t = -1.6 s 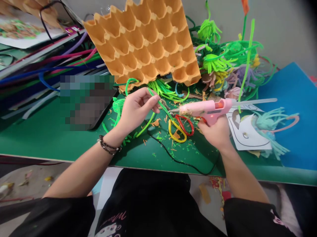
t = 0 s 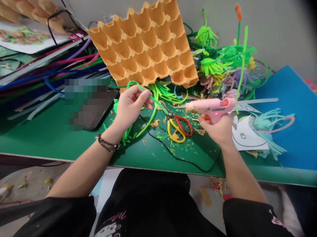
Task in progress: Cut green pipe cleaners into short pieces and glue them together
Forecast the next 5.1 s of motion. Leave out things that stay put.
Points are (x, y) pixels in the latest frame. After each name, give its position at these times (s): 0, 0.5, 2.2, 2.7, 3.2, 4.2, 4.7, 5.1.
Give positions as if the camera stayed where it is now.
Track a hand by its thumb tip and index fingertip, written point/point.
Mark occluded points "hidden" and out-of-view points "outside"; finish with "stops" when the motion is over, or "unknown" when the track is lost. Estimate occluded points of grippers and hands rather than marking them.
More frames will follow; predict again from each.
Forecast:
pink hot glue gun: (212, 107) (204, 111) (209, 113) (194, 118) (197, 119) stops
short green pipe cleaner piece: (156, 101) (157, 103) (113, 77) (119, 80) (117, 88) (157, 114) (161, 123) (163, 124)
short green pipe cleaner piece: hidden hidden hidden hidden hidden (180, 112) (171, 127) (169, 130)
left hand: (150, 90)/(148, 98) (152, 94)/(150, 101) (95, 58)/(103, 74) (105, 66)/(110, 79) (107, 70)/(112, 85) (161, 94)/(155, 104) (168, 104)/(163, 114) (168, 104)/(165, 114)
right hand: (198, 118)/(207, 122) (197, 124)/(203, 125) (211, 123)/(218, 119) (205, 120)/(202, 114) (134, 124)/(129, 124) (177, 113)/(180, 115) (177, 124)/(169, 127) (176, 129)/(166, 129)

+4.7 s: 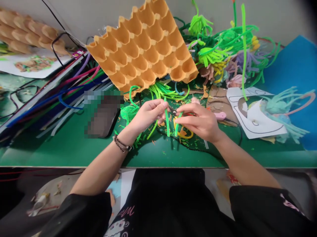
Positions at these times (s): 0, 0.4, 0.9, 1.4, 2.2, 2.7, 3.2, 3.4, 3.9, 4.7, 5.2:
short green pipe cleaner piece: (167, 121) (169, 122) (171, 123) (171, 122) (172, 119) (167, 114) (167, 110) stops
short green pipe cleaner piece: (177, 124) (176, 127) (174, 128) (173, 128) (175, 120) (171, 113) (169, 108) stops
left hand: (171, 102)/(168, 112) (171, 102)/(170, 112) (175, 108)/(170, 116) (174, 108)/(171, 117) (178, 118)/(175, 121) (174, 111)/(171, 111) (168, 103)/(166, 104) stops
right hand: (183, 121)/(176, 125) (183, 125)/(173, 127) (181, 126)/(172, 125) (179, 126)/(173, 126) (180, 124)/(170, 125) (182, 124)/(176, 118) (174, 124)/(180, 119) (174, 124)/(179, 118) (177, 122)/(178, 118) (179, 119)/(179, 118) (180, 118)/(178, 114)

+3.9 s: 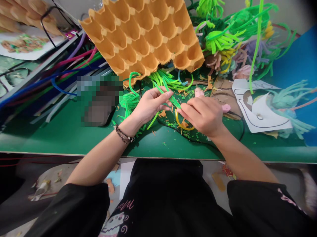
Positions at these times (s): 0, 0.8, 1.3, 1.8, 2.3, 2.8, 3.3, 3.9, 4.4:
pink hot glue gun: (208, 99) (208, 99) (208, 99) (208, 99) (208, 99) (208, 99) (204, 104) (203, 104) (206, 104)
right hand: (180, 111)/(181, 108) (182, 108)/(182, 107) (184, 108)/(181, 104) (184, 107)/(180, 104) (184, 106)/(182, 103) (186, 106)/(180, 105) (206, 103)/(205, 102) (211, 109)/(208, 103) unknown

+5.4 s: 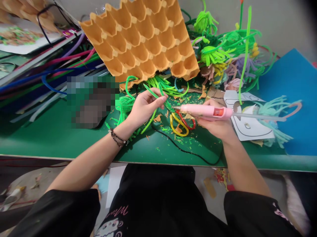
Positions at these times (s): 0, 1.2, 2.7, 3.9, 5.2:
pink hot glue gun: (208, 113) (213, 113) (220, 101) (226, 101) (215, 105)
short green pipe cleaner piece: (163, 104) (160, 99) hidden hidden (113, 79)
short green pipe cleaner piece: (165, 101) (163, 97) hidden hidden (124, 80)
left hand: (168, 97)/(163, 99) (164, 94)/(160, 95) (194, 124)/(193, 125) (185, 121)/(183, 120) (125, 75)/(123, 79)
right hand: (193, 117)/(203, 114) (200, 118)/(209, 115) (215, 110)/(216, 101) (221, 110)/(218, 105) (190, 130)/(187, 130)

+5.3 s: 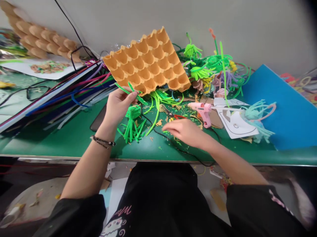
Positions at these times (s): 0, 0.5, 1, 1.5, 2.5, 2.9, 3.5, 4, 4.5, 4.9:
short green pipe cleaner piece: (129, 93) (131, 92) (141, 94) (169, 112) (173, 121) (174, 122) (175, 123) (175, 123) (169, 113) (169, 114)
short green pipe cleaner piece: (137, 95) (138, 93) (148, 94) (171, 111) (177, 120) (177, 122) (178, 125) (178, 124) (171, 111) (172, 112)
short green pipe cleaner piece: hidden hidden (160, 133) (187, 110) (186, 119) (183, 121) (182, 122) (180, 121) (173, 111) (174, 112)
left hand: (137, 92)/(135, 94) (140, 93)/(137, 95) (150, 93)/(149, 95) (175, 109)/(171, 111) (180, 119)/(177, 120) (181, 121)/(177, 121) (181, 120)/(179, 122) (182, 121)/(179, 121) (175, 108)/(170, 109) (175, 107)/(170, 110)
right hand: (169, 130)/(163, 132) (145, 132)/(143, 134) (163, 131)/(160, 131) (185, 110)/(187, 109) (183, 119)/(181, 123) (180, 122)/(178, 125) (179, 123)/(176, 116) (178, 123)/(176, 113) (181, 122)/(182, 121) (181, 123)/(179, 120)

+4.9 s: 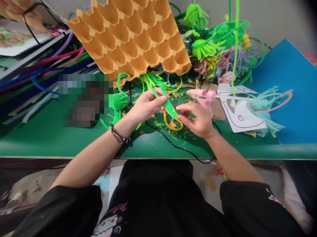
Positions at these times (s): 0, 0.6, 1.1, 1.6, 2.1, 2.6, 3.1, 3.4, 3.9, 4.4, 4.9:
right hand: (177, 117)/(174, 112) (179, 117)/(175, 116) (180, 118)/(176, 121) (176, 123)/(177, 119) (174, 120)/(180, 118) (176, 118)/(180, 119) (178, 118)/(180, 118) (178, 117)/(180, 113) (183, 115)/(179, 113) (189, 108)/(186, 108) (179, 114)/(179, 114)

